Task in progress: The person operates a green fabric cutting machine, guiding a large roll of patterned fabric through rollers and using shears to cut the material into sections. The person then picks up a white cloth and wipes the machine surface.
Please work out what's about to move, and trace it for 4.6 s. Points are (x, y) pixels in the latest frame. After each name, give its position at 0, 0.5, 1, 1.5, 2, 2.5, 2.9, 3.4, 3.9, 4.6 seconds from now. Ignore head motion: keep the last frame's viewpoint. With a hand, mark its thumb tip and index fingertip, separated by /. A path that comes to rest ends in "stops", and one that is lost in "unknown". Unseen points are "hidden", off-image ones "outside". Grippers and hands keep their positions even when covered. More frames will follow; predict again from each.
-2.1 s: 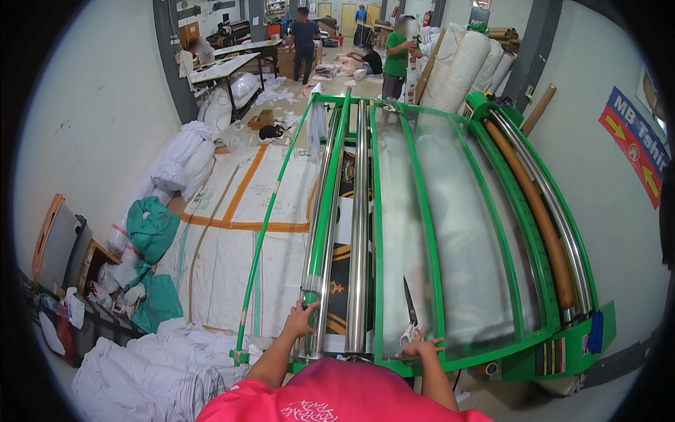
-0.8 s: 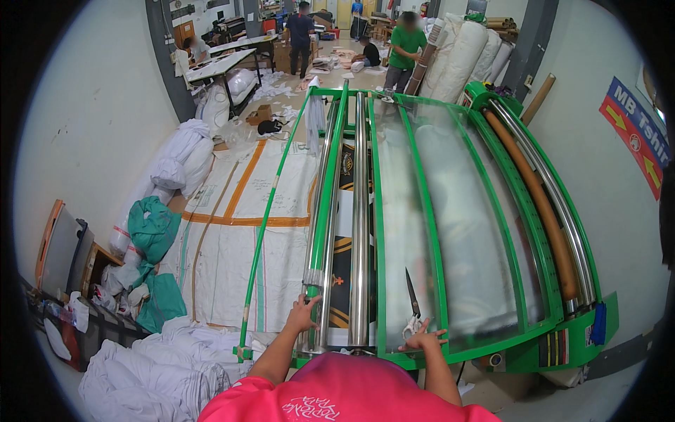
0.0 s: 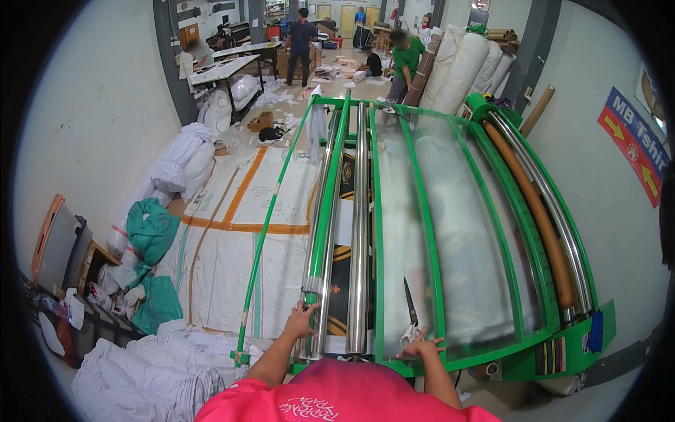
green roller shaft with metal collar: (330, 195) (330, 197) (330, 196) (330, 197) (328, 196) (328, 197) (325, 196) (327, 187) (324, 189) (319, 205)
left hand: (316, 336)/(318, 304) (315, 337)/(319, 304) (315, 337)/(319, 304) (316, 337)/(320, 304) (315, 337)/(318, 304) (317, 335)/(319, 304) (325, 317)/(317, 300) (332, 321)/(319, 304) (331, 324)/(319, 304) (335, 328)/(318, 310)
right hand: (395, 357)/(425, 327) (395, 357)/(426, 327) (396, 358)/(425, 328) (395, 357)/(427, 330) (395, 356)/(427, 329) (396, 357)/(427, 327) (395, 358)/(426, 329) (397, 358)/(425, 330) (396, 359)/(421, 331) (396, 360)/(413, 334)

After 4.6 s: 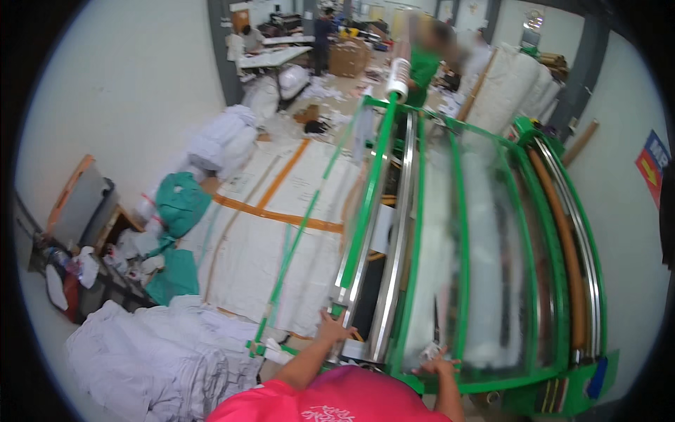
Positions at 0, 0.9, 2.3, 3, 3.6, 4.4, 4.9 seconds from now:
green roller shaft with metal collar: (368, 204) (369, 207) (350, 272) (344, 289) (343, 295) (341, 292) (348, 284)
left hand: (358, 329)/(345, 308) (362, 329)/(350, 303) (353, 334)/(346, 307) (351, 331)/(346, 303) (355, 318)/(349, 296) (346, 311)/(348, 302) (348, 279)/(339, 274)

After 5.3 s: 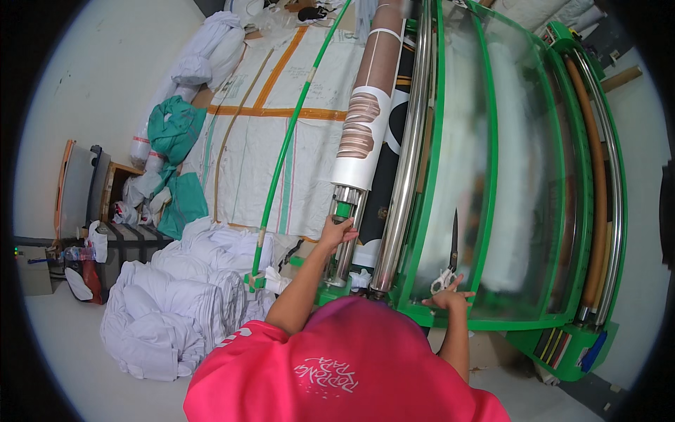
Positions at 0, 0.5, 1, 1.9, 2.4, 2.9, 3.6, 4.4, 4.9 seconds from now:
green roller shaft with metal collar: (344, 207) (347, 203) (344, 203) (347, 197) (347, 197) (347, 197) (347, 197) (346, 193) (347, 191)
left hand: (353, 218)/(346, 218) (355, 214)/(349, 217) (356, 229)/(333, 206) (353, 268)/(330, 235) (354, 269)/(328, 237) (353, 269)/(329, 235) (351, 269)/(330, 236) (351, 218)/(353, 202) (350, 211)/(354, 200)

